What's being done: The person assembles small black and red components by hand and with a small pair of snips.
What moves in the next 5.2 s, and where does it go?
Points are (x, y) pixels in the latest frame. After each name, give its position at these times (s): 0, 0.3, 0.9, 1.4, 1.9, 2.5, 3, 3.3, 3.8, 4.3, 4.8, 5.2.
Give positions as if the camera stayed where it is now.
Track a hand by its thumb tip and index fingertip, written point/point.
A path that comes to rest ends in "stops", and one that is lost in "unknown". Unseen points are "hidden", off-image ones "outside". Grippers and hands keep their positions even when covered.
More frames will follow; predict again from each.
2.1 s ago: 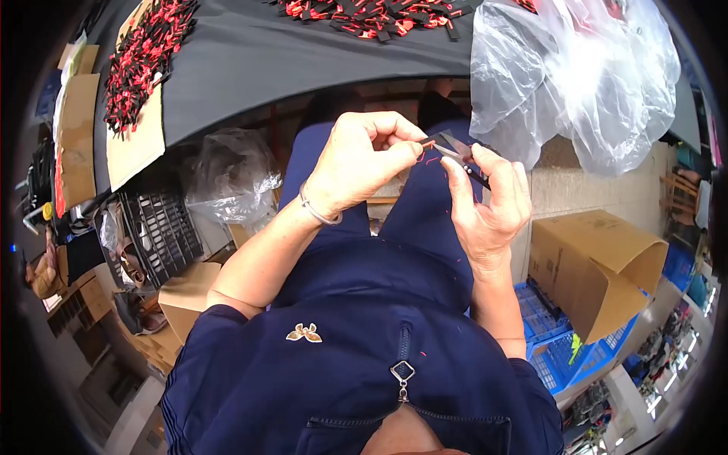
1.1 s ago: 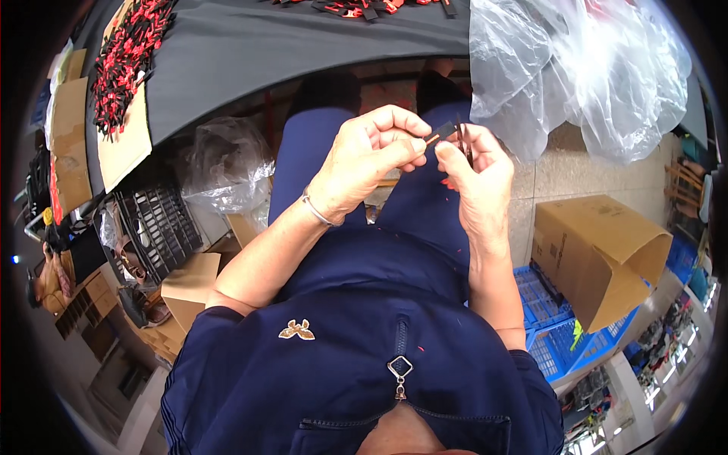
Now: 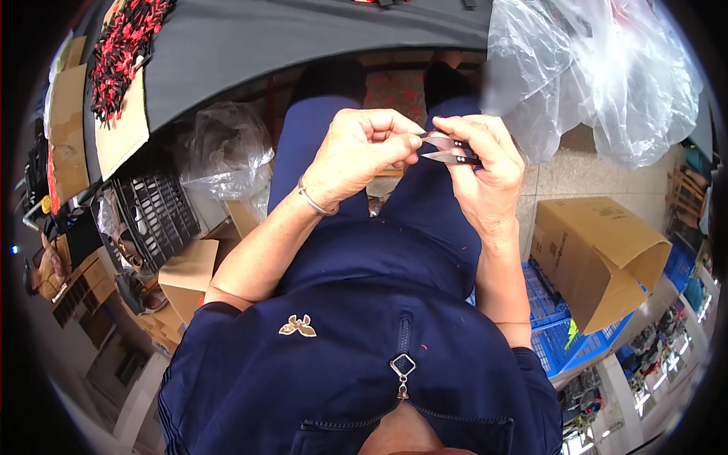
small black thread snips: (453, 150) (446, 151) (462, 165) (454, 144) (459, 131) (457, 112) (459, 113) (464, 107) (445, 118) (467, 119) (467, 119) (463, 124)
black and red fabric tab: (428, 135) (427, 134) (417, 123) (422, 135) (377, 89) hidden hidden hidden hidden hidden hidden hidden
black and red fabric tab: hidden hidden hidden hidden hidden hidden outside outside (425, 88) (432, 93) (430, 100) (437, 99)
left hand: (414, 139)/(421, 137) (421, 137)/(429, 134) (398, 131)/(405, 133) (400, 136)/(416, 136) (353, 96)/(362, 94) outside outside (294, 7)/(301, 5) (400, 106)/(405, 107) (399, 105)/(408, 111) (402, 107)/(412, 112) (405, 107)/(413, 110)
right hand: (450, 147)/(446, 120) (447, 139)/(447, 124) (431, 168)/(448, 138) (441, 149)/(459, 135) (448, 137)/(461, 126) (446, 117)/(456, 104) (449, 116)/(457, 106) (451, 109)/(463, 95) (430, 120)/(453, 104) (445, 124)/(469, 111) (451, 122)/(476, 107) (469, 153)/(472, 133)

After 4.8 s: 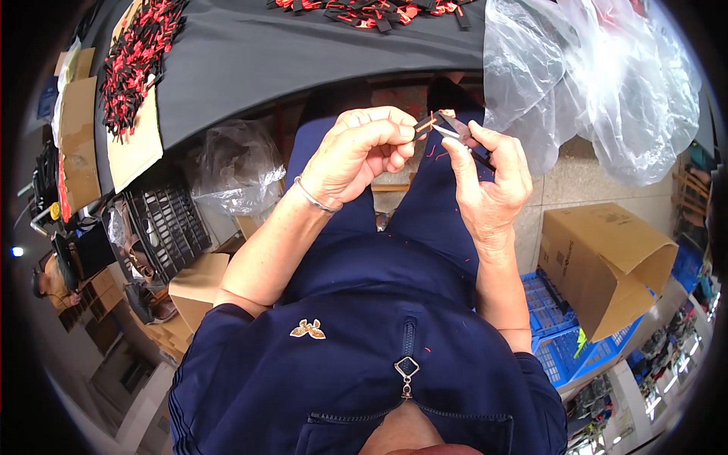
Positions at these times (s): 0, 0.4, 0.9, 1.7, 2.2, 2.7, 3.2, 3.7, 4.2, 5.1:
small black thread snips: (465, 138) (462, 143) (459, 149) (463, 139) (454, 157) (451, 156) (468, 141) (462, 139) (466, 137) (473, 122)
black and red fabric tab: (430, 122) (437, 120) (432, 132) (432, 150) (433, 136) (434, 137) (383, 97) hidden hidden hidden
black and red fabric tab: hidden hidden hidden hidden hidden hidden hidden hidden outside (421, 131)
left hand: (403, 129)/(413, 133) (407, 128)/(415, 131) (415, 140)/(423, 141) (416, 158)/(421, 157) (414, 150)/(418, 146) (414, 151)/(420, 149) (354, 111)/(359, 106) (257, 7)/outside outside (399, 137)/(405, 126)
right hand: (451, 141)/(474, 126) (467, 172)/(470, 152) (450, 151)/(465, 145) (440, 142)/(461, 117) (438, 161)/(457, 153) (439, 159)/(457, 154) (450, 141)/(467, 126) (440, 136)/(453, 124) (450, 131)/(458, 125) (442, 119)/(439, 117)

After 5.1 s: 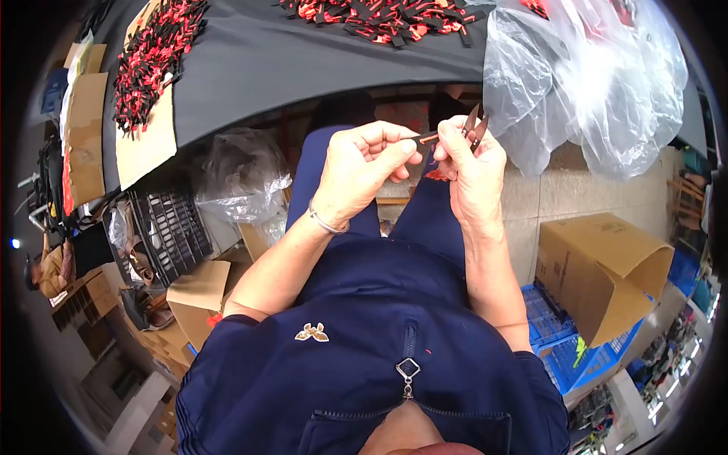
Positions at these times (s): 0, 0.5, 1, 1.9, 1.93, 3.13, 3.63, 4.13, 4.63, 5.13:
small black thread snips: (474, 130) (453, 162) (462, 154) (473, 157) (468, 161) (456, 169) (475, 137) (465, 132) (474, 132) (472, 147)
black and red fabric tab: (429, 138) (439, 147) (432, 149) (435, 145) (435, 145) (436, 148) (381, 109) hidden hidden hidden
black and red fabric tab: hidden hidden hidden hidden hidden hidden hidden (292, 1) (320, 14) (449, 123)
left hand: (409, 142)/(414, 133) (410, 148)/(421, 151) (411, 148)/(421, 153) (412, 154)/(419, 158) (412, 154)/(420, 157) (423, 158)/(426, 156) (351, 119)/(357, 116) (289, 10)/(281, 3) (305, 23)/(313, 23) (428, 135)/(433, 133)
right hand: (448, 126)/(445, 126) (442, 166)/(461, 155) (448, 156)/(460, 149) (461, 166)/(476, 149) (459, 168)/(473, 154) (445, 167)/(456, 161) (453, 126)/(456, 126) (447, 124)/(449, 127) (454, 123)/(462, 111) (454, 150)/(476, 138)

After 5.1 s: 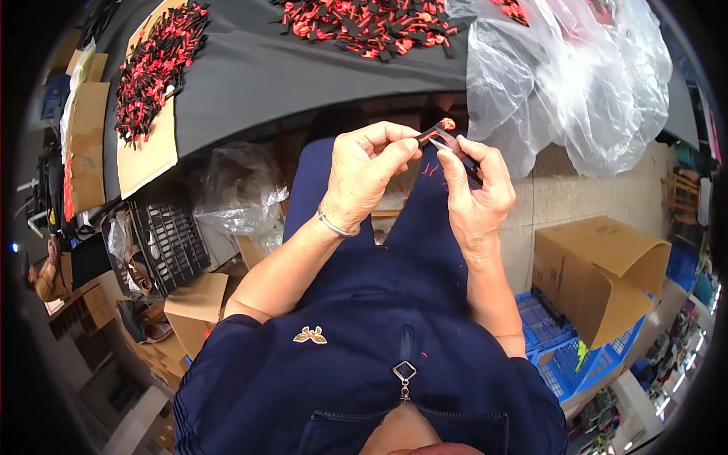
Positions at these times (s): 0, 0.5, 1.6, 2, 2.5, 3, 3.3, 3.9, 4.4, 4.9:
small black thread snips: (457, 152) (460, 167) (446, 146) (439, 167) (435, 166) (448, 157) (455, 150) (458, 145) (426, 126) (441, 143)
black and red fabric tab: (435, 131) (442, 148) (422, 155) (421, 152) (421, 152) (321, 85) hidden hidden hidden hidden
black and red fabric tab: hidden hidden hidden hidden hidden hidden hidden (310, 37) (377, 85) (422, 124)
left hand: (415, 143)/(420, 141) (419, 155)/(425, 155) (407, 165)/(412, 166) (405, 161)/(411, 161) (400, 161)/(408, 161) (288, 112)/(296, 100) (234, 71)/(244, 58) (302, 40)/(301, 37) (350, 99)/(359, 98) (395, 131)/(403, 134)
right hand: (441, 156)/(461, 144) (446, 168)/(464, 160) (429, 153)/(445, 133) (428, 172)/(444, 160) (426, 170)/(440, 162) (435, 162)/(445, 150) (446, 153)/(453, 142) (449, 146)/(456, 138) (413, 134)/(427, 118) (425, 149)/(441, 139)

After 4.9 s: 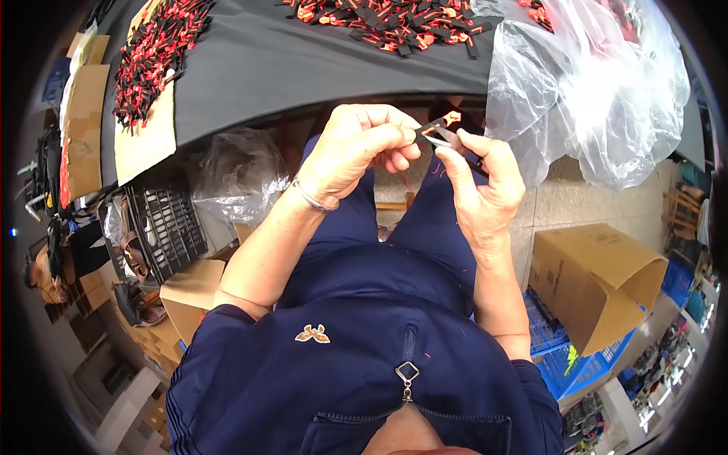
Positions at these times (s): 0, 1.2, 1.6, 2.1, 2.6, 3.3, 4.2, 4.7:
small black thread snips: (456, 146) (470, 167) (453, 166) (450, 163) (459, 139) (458, 141) (472, 152) (482, 177)
black and red fabric tab: (438, 124) (441, 144) (441, 146) (433, 145) (245, 36) hidden hidden hidden
black and red fabric tab: hidden hidden hidden hidden hidden (292, 5) (443, 140) (456, 155)
left hand: (409, 130)/(417, 133) (418, 154)/(422, 153) (425, 154)/(427, 152) (415, 152)/(420, 151) (241, 76)/(258, 55) (287, 13)/(284, 9) (415, 142)/(424, 141) (432, 156)/(438, 156)
right hand: (438, 151)/(457, 141) (455, 170)/(471, 156) (443, 167)/(458, 163) (438, 164)/(451, 157) (452, 142)/(457, 134) (452, 143)/(458, 135) (453, 154)/(478, 143) (465, 179)/(482, 171)

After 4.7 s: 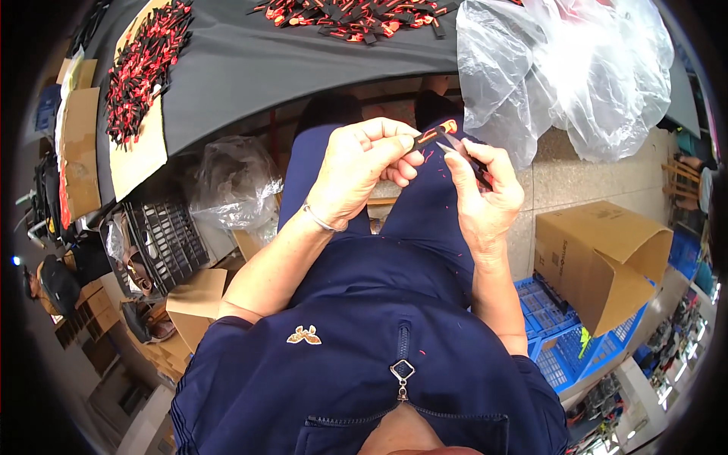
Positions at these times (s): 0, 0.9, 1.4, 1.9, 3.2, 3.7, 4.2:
small black thread snips: (464, 155) (467, 144) (462, 144) (445, 161) (436, 128) (435, 126) (429, 100)
black and red fabric tab: (433, 134) (436, 143) (423, 150) (424, 136) hidden hidden hidden
black and red fabric tab: hidden hidden hidden hidden hidden (279, 8) (361, 67)
left hand: (409, 137)/(415, 137) (416, 142)/(420, 146) (404, 153)/(411, 153) (399, 148)/(409, 148) (269, 19)/(266, 10) (271, 10)/(271, 8) (337, 72)/(352, 64)
right hand: (447, 158)/(463, 148) (449, 140)/(457, 133) (435, 146)/(441, 133) (434, 163)/(448, 147) (427, 130)/(434, 120) (426, 128)/(432, 118) (416, 106)/(428, 92)

